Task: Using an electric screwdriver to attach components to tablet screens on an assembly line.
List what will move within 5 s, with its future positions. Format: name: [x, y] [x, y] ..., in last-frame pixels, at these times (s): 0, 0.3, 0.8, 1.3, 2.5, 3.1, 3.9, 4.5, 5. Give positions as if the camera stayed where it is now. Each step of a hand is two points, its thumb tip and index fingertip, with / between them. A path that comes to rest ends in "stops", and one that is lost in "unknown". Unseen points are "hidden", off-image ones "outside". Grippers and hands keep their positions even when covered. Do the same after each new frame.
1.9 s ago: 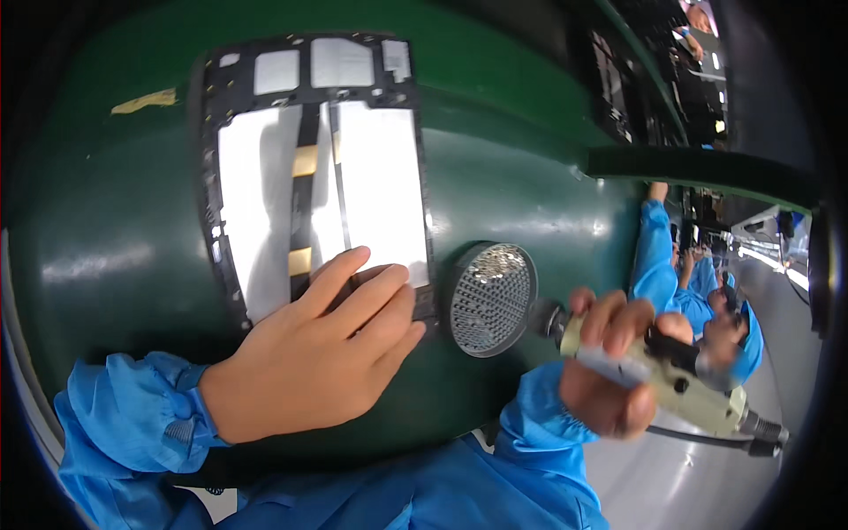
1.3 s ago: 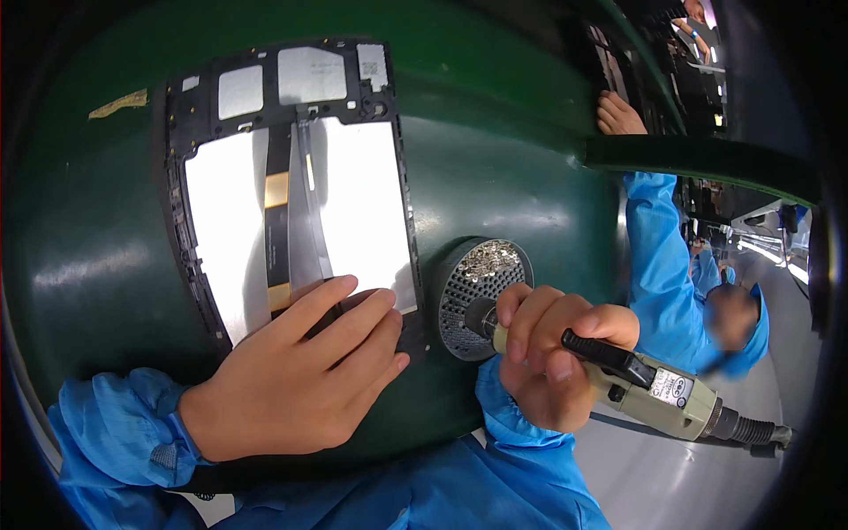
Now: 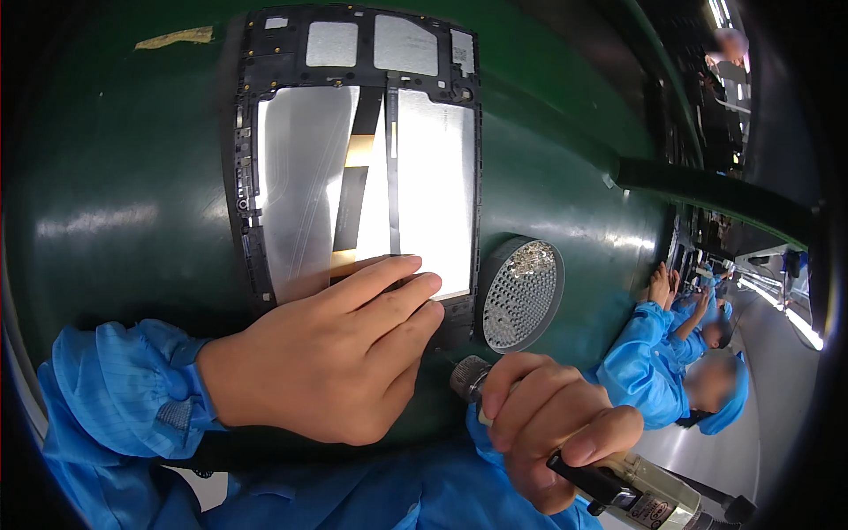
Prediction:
pale green electric screwdriver: [596, 470] [584, 460] [600, 452] [677, 379] [665, 367] [666, 363] [654, 326] [663, 317] [658, 371]
black-framed tablet screen assembly: [364, 172] [360, 175] [365, 176] [343, 180] [324, 184] [320, 181] outside outside outside
left hand: [408, 351]/[407, 339] [407, 349]/[408, 337] [423, 351]/[434, 322] [382, 375]/[389, 369] [330, 385]/[357, 366] [334, 369]/[367, 357] [336, 8]/outside [437, 335]/[549, 260] [423, 274]/[395, 275]
right hand: [525, 480]/[580, 440] [502, 468]/[565, 434] [535, 463]/[591, 428] [658, 361]/[689, 328] [647, 350]/[675, 318] [639, 334]/[667, 312] [626, 296]/[652, 273] [628, 278]/[646, 255] [588, 351]/[638, 303]

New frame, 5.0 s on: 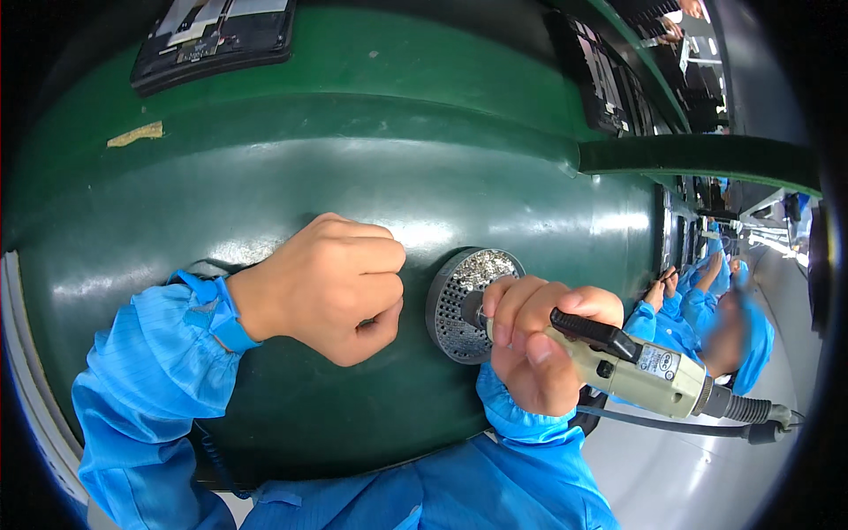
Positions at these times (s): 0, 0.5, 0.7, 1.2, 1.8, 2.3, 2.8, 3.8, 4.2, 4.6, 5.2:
pale green electric screwdriver: [616, 362] [596, 356] [593, 364] [662, 408] [639, 329] [627, 308] [624, 293] [619, 286] [629, 298] [644, 301] [644, 306]
black-framed tablet screen assembly: [599, 77] [599, 77] [599, 77] [599, 77] [599, 77] [599, 77] [599, 77] [543, 78] [335, 283] [315, 266] [330, 291]
round perforated screw tray: [477, 305] [477, 305] [477, 305] [480, 314] [484, 307] [485, 273] stops
left hand: [378, 299]/[349, 303] [405, 320]/[347, 305] [403, 325]/[348, 311] [434, 321]/[419, 294] [449, 352]/[518, 264] [448, 294]/[494, 216] [485, 126]/[507, 89] [400, 123]/[474, 81] [274, 360]/[288, 323] [287, 371]/[290, 337] [353, 388]/[371, 369]
right hand: [536, 351]/[578, 295] [525, 352]/[559, 297] [523, 355]/[557, 301] [633, 401]/[680, 351] [604, 303]/[634, 285] [589, 288]/[613, 274] [604, 291]/[623, 272] [583, 272]/[607, 256] [600, 281]/[619, 261] [607, 277]/[626, 260] [608, 281]/[628, 264]

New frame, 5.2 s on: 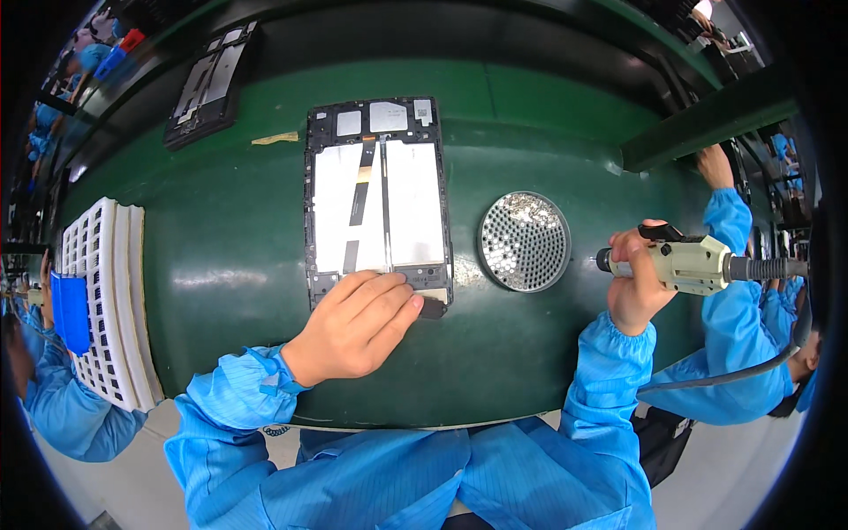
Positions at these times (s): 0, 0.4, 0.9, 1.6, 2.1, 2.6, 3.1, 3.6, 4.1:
pale green electric screwdriver: [676, 264] [675, 264] [686, 270] [562, 300] [554, 285] [596, 273] [603, 230] [603, 231] [520, 284]
left hand: [399, 321]/[413, 301] [420, 314]/[419, 296] [385, 314]/[408, 285] [437, 315]/[462, 294] [438, 314]/[460, 297] [433, 312]/[463, 302] [431, 310]/[463, 301] [434, 311]/[460, 302] [426, 325]/[431, 316]
right hand: [633, 240]/[651, 222] [632, 240]/[649, 221] [643, 248]/[659, 225] [521, 315]/[543, 260] [514, 299]/[532, 254] [562, 281]/[590, 233] [560, 226]/[588, 182] [553, 229]/[584, 190] [472, 312]/[512, 261]

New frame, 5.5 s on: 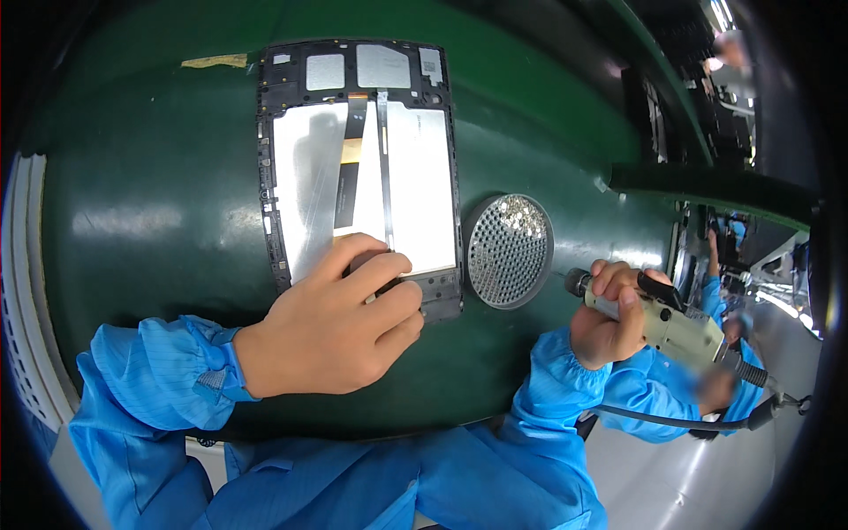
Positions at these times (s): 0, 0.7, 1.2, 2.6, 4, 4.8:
pale green electric screwdriver: [662, 325] [658, 307] [652, 301] [662, 310] [668, 329] [615, 294]
black-framed tablet screen assembly: [358, 179] [378, 179] [372, 182] outside stops
black-framed tablet screen assembly: hidden hidden hidden [667, 112] [667, 112] [654, 101]
left hand: [399, 331]/[400, 319] [389, 338]/[396, 323] [377, 341]/[388, 328] [397, 165]/[416, 143] [394, 169]/[412, 147] [588, 131]/[608, 108]
right hand: [627, 296]/[653, 264] [637, 295]/[660, 252] [627, 277]/[652, 252] [628, 292]/[648, 237] [646, 310]/[665, 280] [590, 280]/[616, 268]

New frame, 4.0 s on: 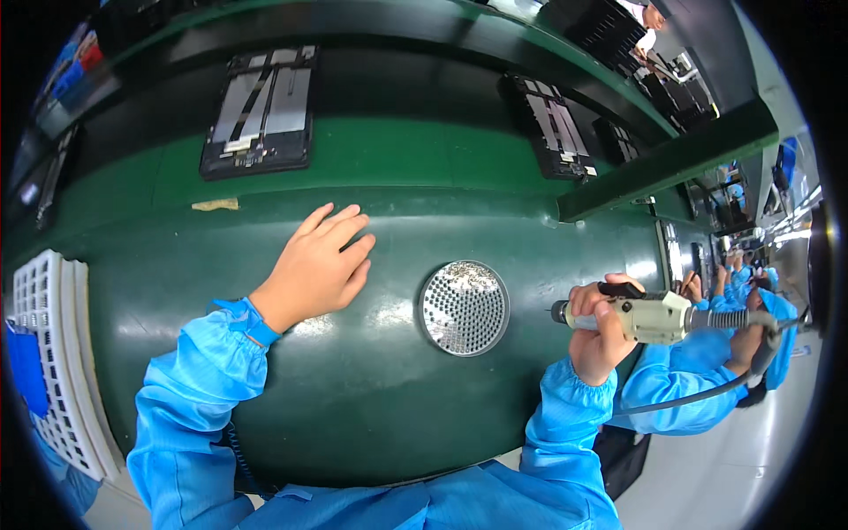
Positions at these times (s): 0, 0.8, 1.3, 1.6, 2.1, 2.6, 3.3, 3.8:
pale green electric screwdriver: [633, 317] [583, 308] [594, 306] [610, 314] stops
black-framed tablet screen assembly: [550, 126] [565, 119] [515, 179] [350, 314] [357, 305] [371, 291] [350, 271] [349, 273]
left hand: [359, 261]/[368, 241] [532, 173]/[544, 144] [383, 199]/[427, 169] [281, 358]/[302, 318] [326, 389]/[356, 352] [369, 370]/[385, 346] [368, 364]/[373, 334] [365, 358]/[380, 337]
right hand: [602, 309]/[615, 275] [552, 304]/[573, 285] [557, 305]/[579, 281] [568, 307]/[586, 284] [579, 307]/[591, 283] stops

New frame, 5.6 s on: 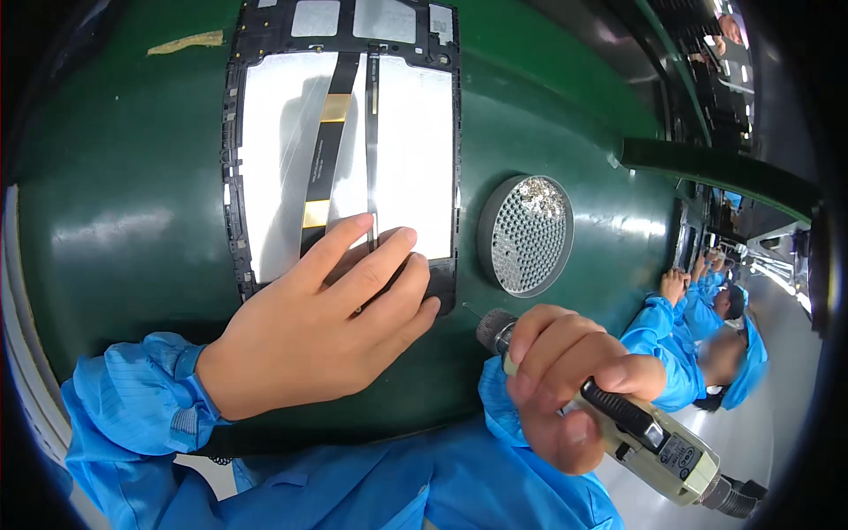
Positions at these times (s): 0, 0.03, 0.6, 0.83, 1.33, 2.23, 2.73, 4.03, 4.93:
pale green electric screwdriver: [623, 424] [618, 424] [609, 415] [605, 418] [678, 372] [671, 271] [672, 273] [589, 474] [684, 350]
left hand: [386, 331]/[415, 308] [388, 331]/[417, 309] [395, 324]/[418, 306] [394, 323]/[417, 305] [379, 329]/[408, 307] [399, 329]/[430, 318] [399, 330]/[422, 318] [398, 333]/[400, 318] [378, 337]/[392, 322]
right hand: [573, 434]/[622, 375] [568, 428]/[616, 370] [557, 426]/[604, 358] [555, 428]/[595, 359] [656, 383]/[697, 314] [612, 247]/[644, 187] [610, 247]/[641, 189] [498, 454]/[548, 405] [659, 333]/[683, 288]

